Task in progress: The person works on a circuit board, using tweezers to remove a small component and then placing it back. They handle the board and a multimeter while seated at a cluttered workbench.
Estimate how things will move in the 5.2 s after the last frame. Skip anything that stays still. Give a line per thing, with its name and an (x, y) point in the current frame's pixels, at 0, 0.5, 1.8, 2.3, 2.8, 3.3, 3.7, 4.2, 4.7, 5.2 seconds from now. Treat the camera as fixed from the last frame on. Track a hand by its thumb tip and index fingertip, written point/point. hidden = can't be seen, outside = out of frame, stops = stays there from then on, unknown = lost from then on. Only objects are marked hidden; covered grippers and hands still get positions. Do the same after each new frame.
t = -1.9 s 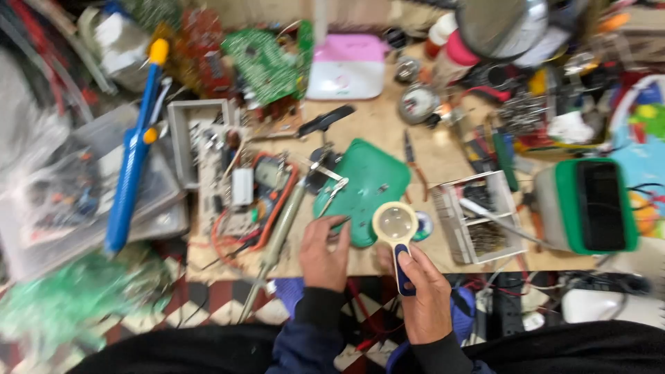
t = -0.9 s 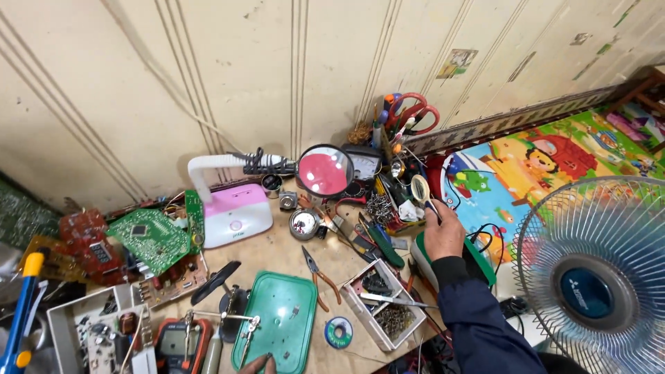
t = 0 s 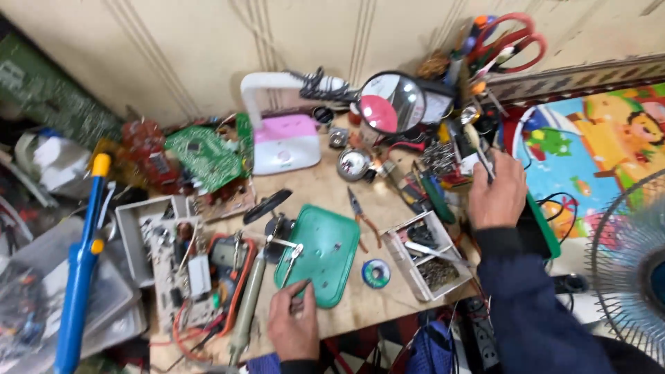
white circuit board with heatsink and wires: (182, 272) (182, 272) (182, 272) (182, 272) (182, 272) (182, 272) (182, 272) (182, 272) (189, 255) (175, 286)
left hand: (311, 287)/(305, 283) (305, 297)/(299, 290) (313, 302)/(308, 294) (310, 312)/(307, 303) (313, 369)/(310, 363) outside outside (161, 309)/(159, 296) (182, 278)/(185, 277) (149, 310)/(156, 305)
right hand: (474, 169)/(482, 156) (325, 287)/(328, 269) (425, 222)/(426, 218) (420, 229)/(422, 222) (318, 350)/(313, 336) (311, 363)/(306, 349) (333, 357)/(331, 340) (351, 335)/(346, 322) (356, 329)/(351, 318) (352, 341)/(347, 326)

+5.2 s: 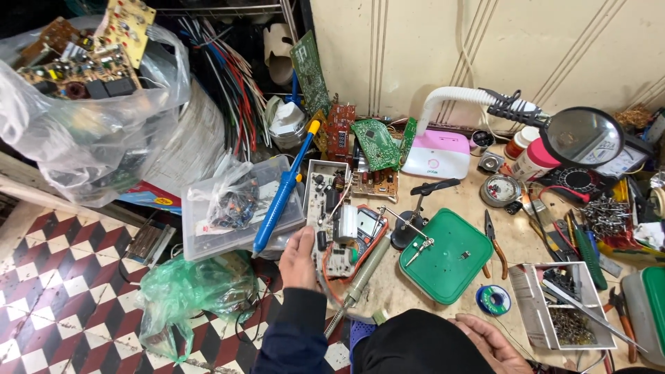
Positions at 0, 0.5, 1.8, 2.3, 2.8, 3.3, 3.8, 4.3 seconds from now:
white circuit board with heatsink and wires: (331, 221) (326, 198) (416, 277) (413, 278) (414, 280) (410, 278) (410, 277) (417, 280)
tiny black electronic component: hidden (530, 289) (520, 316) hidden hidden hidden hidden (492, 334)
left hand: (310, 230)/(312, 230) (303, 225)/(292, 195) (416, 299)/(377, 287) (412, 301)/(395, 282) (412, 303)/(395, 279) (433, 299)/(393, 271) (432, 303)/(392, 266) (432, 310)/(400, 269)
right hand: (459, 331)/(455, 318) (540, 315)/(534, 292) (528, 318)/(524, 318) (450, 351)/(447, 346) (446, 352)/(446, 351) (442, 353)/(444, 353) (479, 348)/(480, 332) (497, 341)/(491, 334)

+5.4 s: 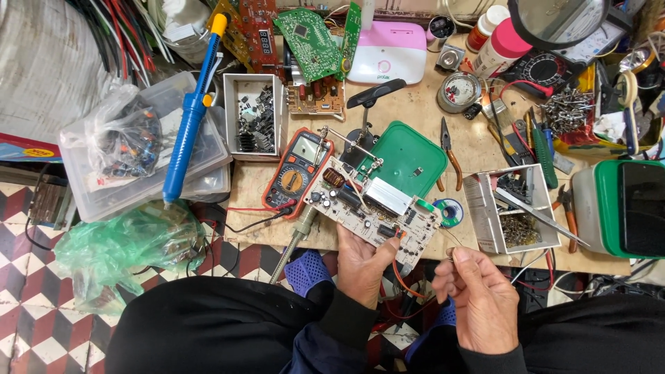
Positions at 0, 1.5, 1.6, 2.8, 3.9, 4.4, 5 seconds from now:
white circuit board with heatsink and wires: (374, 210) (375, 209) (375, 210) (399, 227) (388, 224) (397, 230) (430, 292)
left hand: (395, 240)/(355, 200) (372, 233)/(352, 207) (373, 233)/(355, 198) (399, 252)/(388, 222) (405, 252)/(401, 220) (410, 259)/(404, 231) (376, 279)/(404, 260)
right hand: (459, 252)/(450, 256) (456, 253)/(457, 237) (459, 256)/(460, 239) (450, 252)/(458, 241) (386, 223)/(384, 214) (428, 208)/(431, 199) (440, 216)/(438, 199)

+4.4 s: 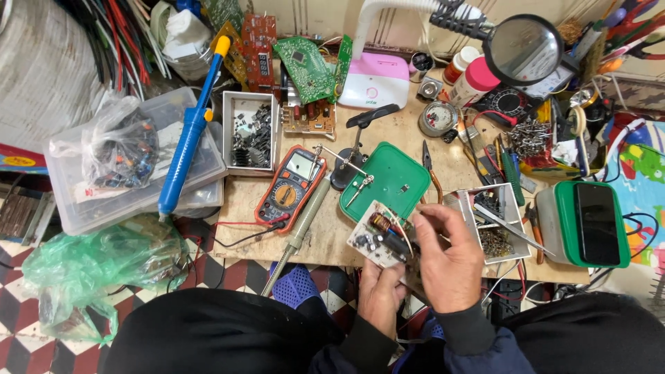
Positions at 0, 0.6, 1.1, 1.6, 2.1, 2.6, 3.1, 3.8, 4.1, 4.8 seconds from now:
white circuit board with heatsink and wires: (388, 242) (423, 297) (443, 288) (332, 241) (316, 230) (332, 241) (338, 239) (350, 249) (354, 246) (360, 248)
tiny black electronic component: hidden hidden hidden (441, 263) (424, 269) (433, 262) (432, 252) (401, 283) (383, 291) (383, 297)
left hand: (400, 269)/(393, 243) (372, 288)/(395, 269) (412, 316)/(420, 297) (328, 267)/(321, 247) (317, 266)/(305, 237) (325, 262)/(324, 246) (331, 263)/(331, 249) (340, 263)/(344, 250) (347, 259)/(348, 249) (354, 260)/(356, 250)
right hand: (420, 219)/(422, 210) (432, 225)/(429, 209) (417, 255)/(412, 237) (447, 279)/(443, 260) (434, 279)/(427, 266) (441, 271)/(431, 257) (438, 259)/(433, 249) (410, 295)/(407, 284) (395, 311)/(386, 289) (396, 310)/(389, 302)

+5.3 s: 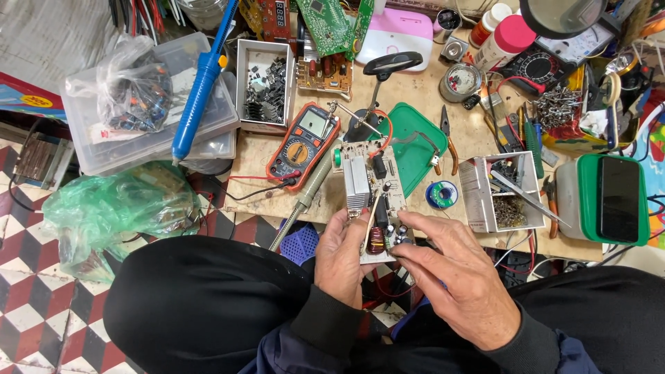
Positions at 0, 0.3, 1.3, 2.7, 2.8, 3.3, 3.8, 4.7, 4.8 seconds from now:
white circuit board with heatsink and wires: (372, 201) (373, 201) (377, 195) (354, 186) (355, 185) (357, 181) (364, 177) (373, 184) (373, 185)
long metal tweezers: (530, 197) (530, 197) (530, 197) (513, 190) (514, 190) (611, 208) (497, 249) (455, 248) (453, 249)
left hand: (365, 212)/(367, 206) (367, 212)/(370, 204) (367, 213)/(368, 203) (346, 208)/(333, 197) (341, 203)/(337, 194) (342, 199)/(341, 181) (344, 198)/(330, 182) (352, 203)/(345, 183) (352, 203)/(349, 183)
right hand: (404, 262)/(395, 247) (402, 262)/(396, 248) (416, 261)/(412, 242) (522, 205)/(533, 191) (522, 204)/(534, 192) (575, 202)/(572, 203) (440, 261)/(456, 243) (405, 256)/(415, 239) (405, 257)/(413, 240)

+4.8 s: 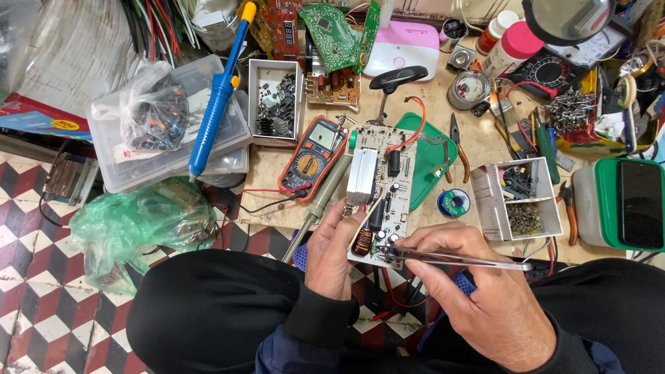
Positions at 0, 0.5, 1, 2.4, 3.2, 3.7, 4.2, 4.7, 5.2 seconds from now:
white circuit board with heatsink and wires: (381, 194) (380, 195) (375, 195) (371, 197) (372, 197) (372, 192) (367, 184) (360, 182) (357, 186)
long metal tweezers: (460, 259) (454, 264) (455, 271) (448, 275) (446, 283) (507, 285) (424, 264) (435, 246) (434, 247)
left hand: (361, 213)/(358, 193) (360, 213)/(361, 193) (357, 212)/(359, 192) (355, 209)/(358, 196) (355, 211)/(359, 197) (357, 216)/(357, 192) (366, 228)/(357, 200) stops
right hand: (413, 267)/(421, 250) (409, 270)/(411, 252) (414, 274)/(421, 256) (412, 276)/(417, 257) (410, 281)/(415, 265) (478, 276)/(471, 275) (402, 258)/(392, 272) (400, 254)/(400, 256) (398, 255)/(398, 256)

